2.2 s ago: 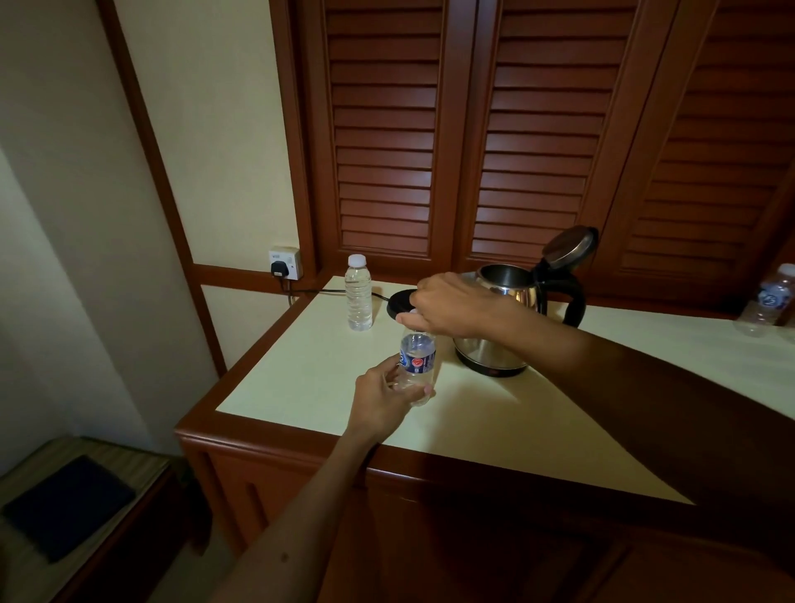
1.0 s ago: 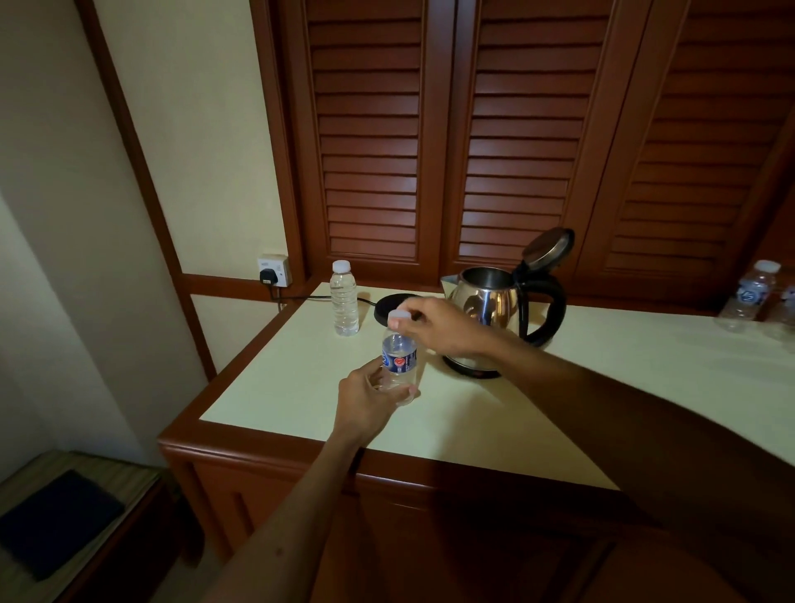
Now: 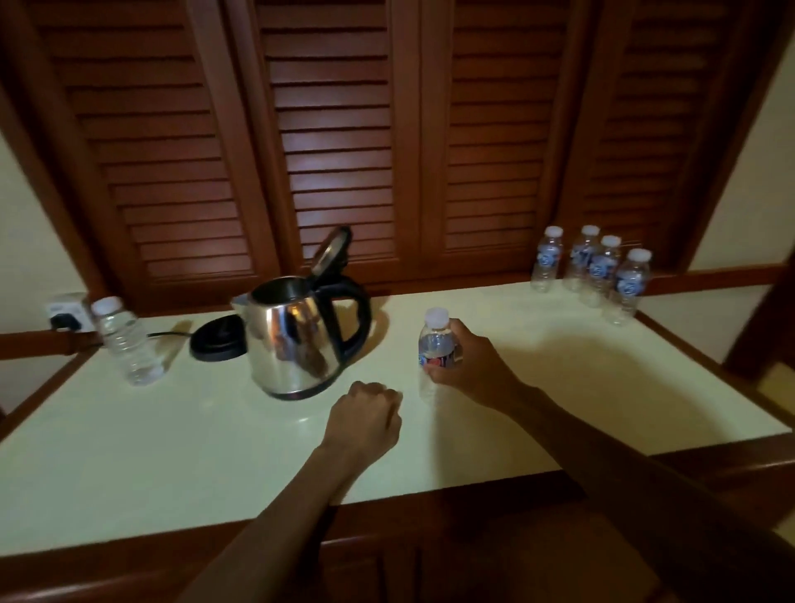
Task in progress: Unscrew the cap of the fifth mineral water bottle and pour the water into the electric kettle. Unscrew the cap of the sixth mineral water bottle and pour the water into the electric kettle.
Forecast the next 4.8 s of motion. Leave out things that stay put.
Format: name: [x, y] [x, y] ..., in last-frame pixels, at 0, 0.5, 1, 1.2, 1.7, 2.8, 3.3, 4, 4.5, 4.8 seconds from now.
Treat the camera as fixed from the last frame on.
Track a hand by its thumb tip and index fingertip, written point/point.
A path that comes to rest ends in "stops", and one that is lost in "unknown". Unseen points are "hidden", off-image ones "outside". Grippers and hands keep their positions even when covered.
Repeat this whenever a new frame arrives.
water bottle with blue and red label: [437, 356] [568, 302] [560, 276] [559, 275] [559, 272] [549, 276] [549, 276] hidden hidden hidden
clear unlabeled water bottle: [128, 343] [128, 343] [128, 343] [128, 343] [128, 343] [128, 343] [128, 343] [126, 344] [126, 361] [115, 386]
white bottle cap: [436, 317] [585, 263] [574, 241] [574, 240] [573, 239] [558, 244] [558, 244] hidden hidden hidden
white bottle cap: [107, 305] [107, 305] [107, 305] [107, 305] [107, 305] [107, 305] [107, 305] [106, 306] [104, 322] [91, 345]
left hand: [388, 410]/[385, 415] [500, 345]/[480, 336] [501, 342]/[480, 327] [499, 342]/[480, 327] [498, 342]/[480, 326] [403, 420]/[406, 402] [191, 453]/[205, 449] [141, 379]/[107, 363] [139, 386]/[128, 371] [127, 419]/[115, 394]
right hand: [421, 365]/[432, 323] [552, 313]/[566, 290] [549, 290]/[562, 273] [547, 292]/[560, 278] [548, 301]/[561, 289] [447, 392]/[454, 389] [247, 448]/[253, 437] [184, 430]/[195, 405] stops

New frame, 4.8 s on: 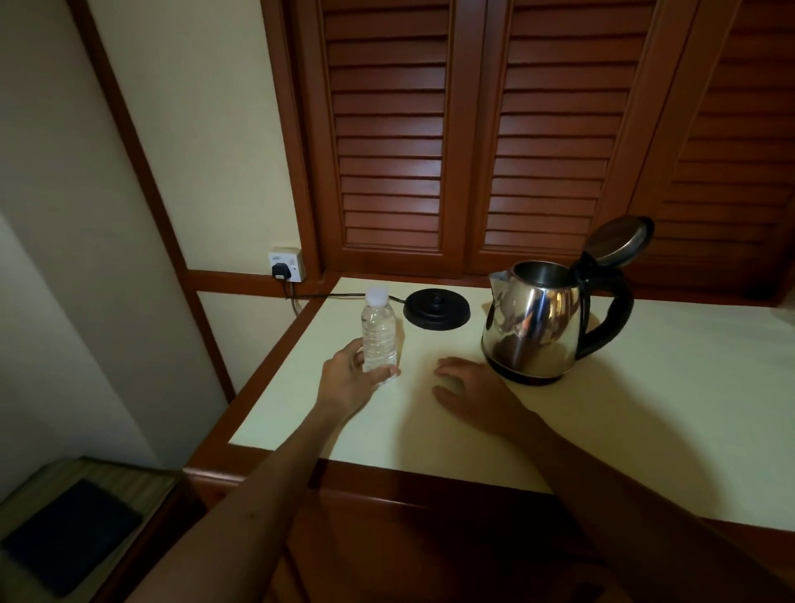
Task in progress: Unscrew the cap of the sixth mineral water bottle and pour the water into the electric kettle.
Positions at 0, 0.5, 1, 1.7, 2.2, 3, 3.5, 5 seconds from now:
clear unlabeled water bottle: [379, 336] [383, 354] [384, 354] [385, 358] [387, 360] [387, 357] [386, 358] [466, 290]
white bottle cap: [376, 296] [382, 314] [382, 311] [383, 314] [384, 317] [382, 310] [459, 379] [470, 396]
left hand: [394, 367]/[376, 342] [402, 387]/[379, 359] [404, 389]/[386, 362] [401, 392]/[391, 369] [403, 399]/[392, 373] [401, 399]/[392, 374] [400, 395]/[388, 368] [479, 321]/[459, 287]
right hand: [434, 390]/[435, 370] [431, 380]/[443, 386] [398, 278]/[415, 309] [361, 317]/[398, 313] [390, 319]/[370, 312] [392, 310]/[361, 305] [454, 382]/[449, 366] [581, 424]/[578, 394]

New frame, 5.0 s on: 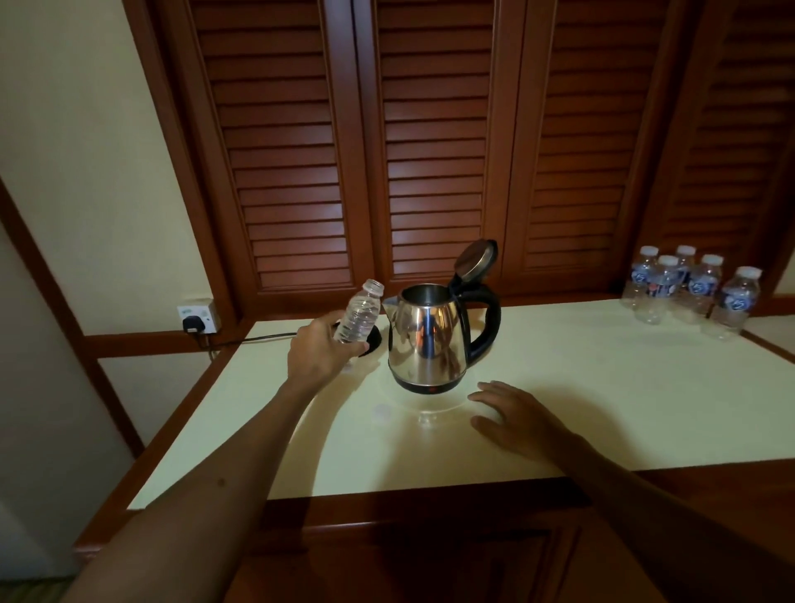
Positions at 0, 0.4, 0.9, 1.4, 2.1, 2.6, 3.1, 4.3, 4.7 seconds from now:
clear unlabeled water bottle: [358, 317] [378, 301] [380, 296] [377, 297] [374, 295] [374, 295] [374, 292] [381, 280] [384, 277]
left hand: [371, 343]/[352, 315] [375, 326]/[356, 314] [371, 317]/[355, 298] [363, 319]/[351, 294] [358, 317]/[350, 289] [358, 316]/[358, 282] [357, 308]/[350, 280] [370, 273]/[392, 250] [371, 270]/[396, 244]

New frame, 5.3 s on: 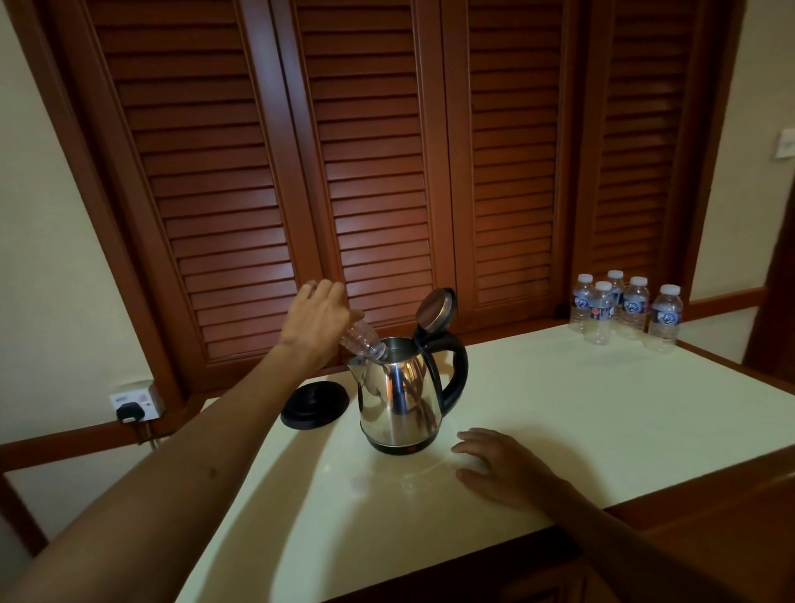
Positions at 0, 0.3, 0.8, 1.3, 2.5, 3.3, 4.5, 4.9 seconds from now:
clear unlabeled water bottle: [354, 334] [353, 339] [340, 357] [294, 442] [284, 456] [283, 461] [329, 443] [461, 424]
white bottle cap: [363, 485] [363, 485] [363, 485] [363, 485] [284, 405] hidden [321, 406] [455, 390]
left hand: [342, 326]/[366, 298] [333, 331]/[358, 301] [334, 385]/[316, 361] [318, 459]/[291, 440] [309, 491]/[286, 455] [305, 484]/[292, 451] [310, 496]/[298, 464] [394, 487]/[399, 474]
right hand: [458, 473]/[452, 446] [457, 472]/[452, 445] [458, 473]/[452, 446] [459, 472]/[452, 447] [281, 409]/[268, 396] [243, 425]/[284, 413] [311, 446]/[323, 411] [448, 446]/[448, 398]

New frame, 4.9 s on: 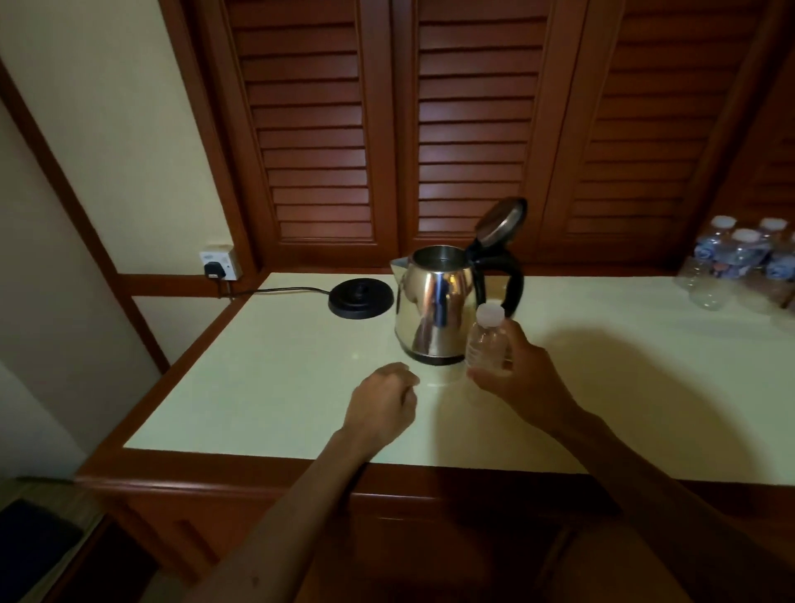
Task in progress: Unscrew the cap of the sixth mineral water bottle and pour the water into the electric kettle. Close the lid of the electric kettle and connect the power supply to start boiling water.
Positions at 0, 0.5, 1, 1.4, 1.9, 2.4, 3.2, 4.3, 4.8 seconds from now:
clear unlabeled water bottle: [488, 349] [752, 339] [760, 288] [747, 286] [746, 287] [746, 287] [746, 287] [746, 287] hidden
white bottle cap: [491, 313] [773, 301] [782, 253] [770, 250] [769, 250] [769, 250] [769, 250] [769, 250] hidden
stainless steel electric kettle: [436, 306] [436, 306] [436, 306] [436, 306] [436, 306] [436, 306] [436, 307] [418, 301] [359, 261]
left hand: [407, 389]/[417, 380] [628, 364]/[629, 356] [643, 343]/[625, 338] [650, 341]/[629, 336] [644, 342]/[631, 337] [576, 371]/[588, 372] [409, 307]/[378, 273] [423, 310]/[378, 260] [352, 261]/[319, 219]
right hand: [468, 367]/[484, 320] [728, 358]/[749, 328] [738, 310]/[762, 295] [728, 316]/[749, 306] [738, 330]/[767, 319] [661, 350]/[659, 338] [474, 243]/[473, 219] [472, 257]/[472, 243] [401, 217]/[404, 206]

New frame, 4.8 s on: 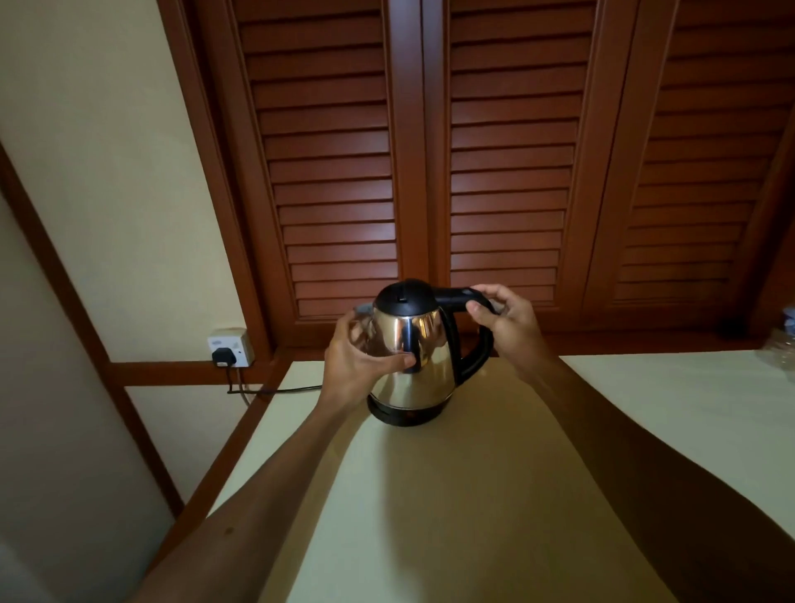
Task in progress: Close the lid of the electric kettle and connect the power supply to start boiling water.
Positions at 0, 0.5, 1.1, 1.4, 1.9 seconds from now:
left hand: [416, 366]/[367, 312] [401, 354]/[364, 313] [400, 367]/[367, 319] stops
right hand: [468, 307]/[470, 294] [455, 308]/[456, 295] [458, 318]/[457, 303] [456, 315]/[453, 297] [457, 317]/[450, 299]

